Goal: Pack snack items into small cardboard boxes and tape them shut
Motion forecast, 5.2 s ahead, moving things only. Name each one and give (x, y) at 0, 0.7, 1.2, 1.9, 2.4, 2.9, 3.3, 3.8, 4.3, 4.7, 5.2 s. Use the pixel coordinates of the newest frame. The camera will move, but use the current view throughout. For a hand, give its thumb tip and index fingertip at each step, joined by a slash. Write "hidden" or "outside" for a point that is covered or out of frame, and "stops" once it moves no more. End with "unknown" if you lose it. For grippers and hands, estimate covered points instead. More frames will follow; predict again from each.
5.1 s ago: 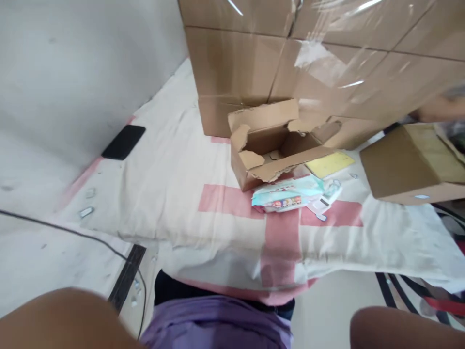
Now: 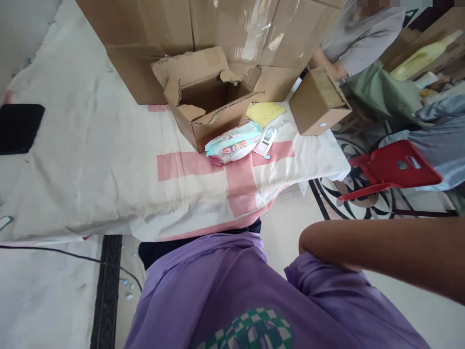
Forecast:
small cardboard box with torn flaps: (209, 105) (209, 105) (209, 105) (214, 98) (198, 86) (201, 87) (208, 98) (207, 91) (209, 102) (214, 100) (218, 103)
pink and turquoise snack bag: (232, 144) (232, 144) (232, 144) (232, 139) (227, 137) (225, 134) (221, 144) (236, 148) outside (204, 107) (209, 113)

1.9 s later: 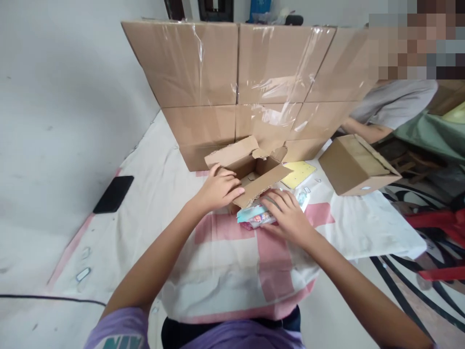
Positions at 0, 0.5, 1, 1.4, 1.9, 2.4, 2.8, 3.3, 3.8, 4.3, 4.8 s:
small cardboard box with torn flaps: (248, 176) (237, 172) (238, 169) (243, 175) (242, 173) (243, 178) (247, 177) (251, 179) stops
pink and turquoise snack bag: (263, 209) (258, 204) (256, 204) (252, 210) (271, 240) (239, 123) (239, 179) (243, 182) (246, 185) (250, 185) (250, 185)
left hand: (244, 186)/(240, 188) (204, 177)/(202, 184) (203, 182)/(207, 184) (202, 181)/(206, 175) (216, 164)/(214, 150) (214, 169)/(215, 154) (218, 171)/(217, 158) (218, 172)/(218, 158) (222, 170)/(224, 161) (226, 170)/(223, 169) (222, 167)/(223, 153)
right hand: (259, 223)/(258, 202) (266, 216)/(259, 203) (267, 213)/(257, 201) (271, 213)/(249, 202) (292, 229)/(283, 203) (245, 144)/(250, 115) (252, 186)/(242, 176) unknown

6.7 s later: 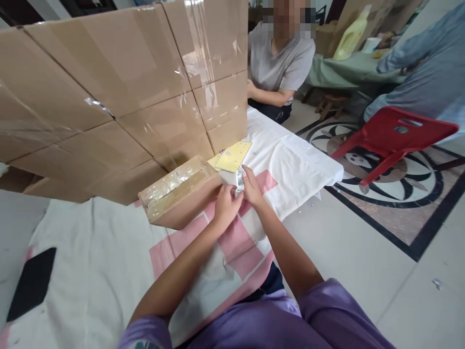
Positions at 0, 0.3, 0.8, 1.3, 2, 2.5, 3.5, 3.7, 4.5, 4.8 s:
small cardboard box with torn flaps: (182, 194) (182, 194) (182, 194) (182, 194) (182, 194) (182, 194) (178, 192) (176, 193) (186, 189) (190, 214)
small piece of clear tape: hidden hidden hidden hidden (192, 231) (168, 237) (174, 181) (174, 181) hidden hidden
right hand: (243, 172)/(240, 165) (245, 173)/(240, 165) (242, 174)/(239, 164) (247, 173)/(247, 162) (195, 228)/(191, 228) (169, 241)/(163, 236) (177, 184)/(183, 183) (176, 183)/(180, 183) (204, 187)/(199, 162) (217, 228)/(215, 188)

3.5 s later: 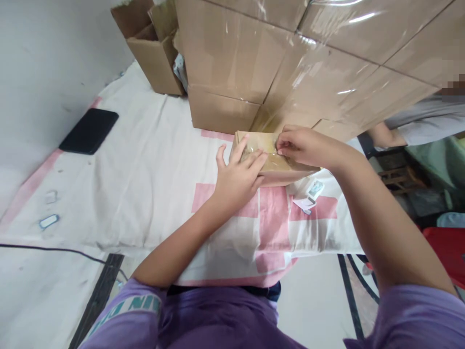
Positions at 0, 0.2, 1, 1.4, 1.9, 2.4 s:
small cardboard box with torn flaps: (270, 160) (268, 159) (274, 163) (275, 192) (443, 247) (391, 129)
left hand: (261, 174)/(269, 159) (270, 169)/(281, 168) (270, 177)/(285, 163) (265, 203)/(284, 193) (247, 198)/(257, 193) (167, 131)/(154, 118)
right hand: (277, 153)/(279, 156) (279, 151)/(279, 154) (309, 179)/(301, 147) (298, 227)/(319, 188) (443, 269)/outside (335, 131)/(354, 124)

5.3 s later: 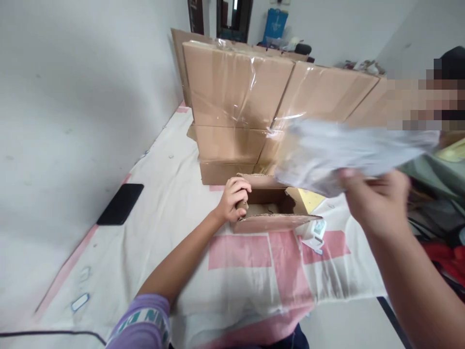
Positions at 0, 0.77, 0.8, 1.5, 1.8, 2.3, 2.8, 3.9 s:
small brown cardboard box: (272, 206) (272, 209) (271, 208) (270, 211) (269, 224) (270, 216) (274, 229) (262, 229)
white and yellow snack pouch: (349, 155) (262, 197) (265, 197) (305, 177) (318, 187) (315, 195) (305, 196) (271, 205)
left hand: (244, 213)/(241, 205) (237, 213)/(239, 205) (238, 213)/(239, 205) (239, 198)/(226, 204) (252, 236)/(249, 208) (269, 237)/(260, 204) (314, 179)/(304, 180) (274, 201)/(260, 206)
right hand: (336, 172)/(315, 167) (270, 201)/(265, 202) (272, 199)/(268, 201) (323, 179)/(319, 172) (335, 199)/(337, 179) (328, 209)/(328, 186) (318, 208)/(307, 184) (290, 232)/(278, 226)

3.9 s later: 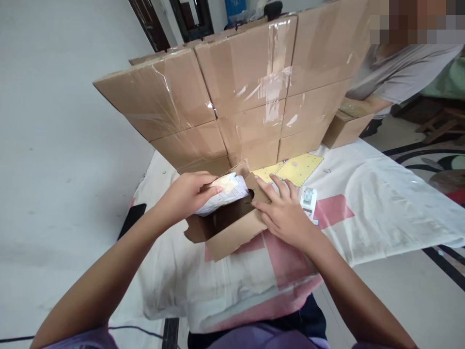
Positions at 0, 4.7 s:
right hand: (261, 211)/(251, 208) (365, 204)/(358, 200)

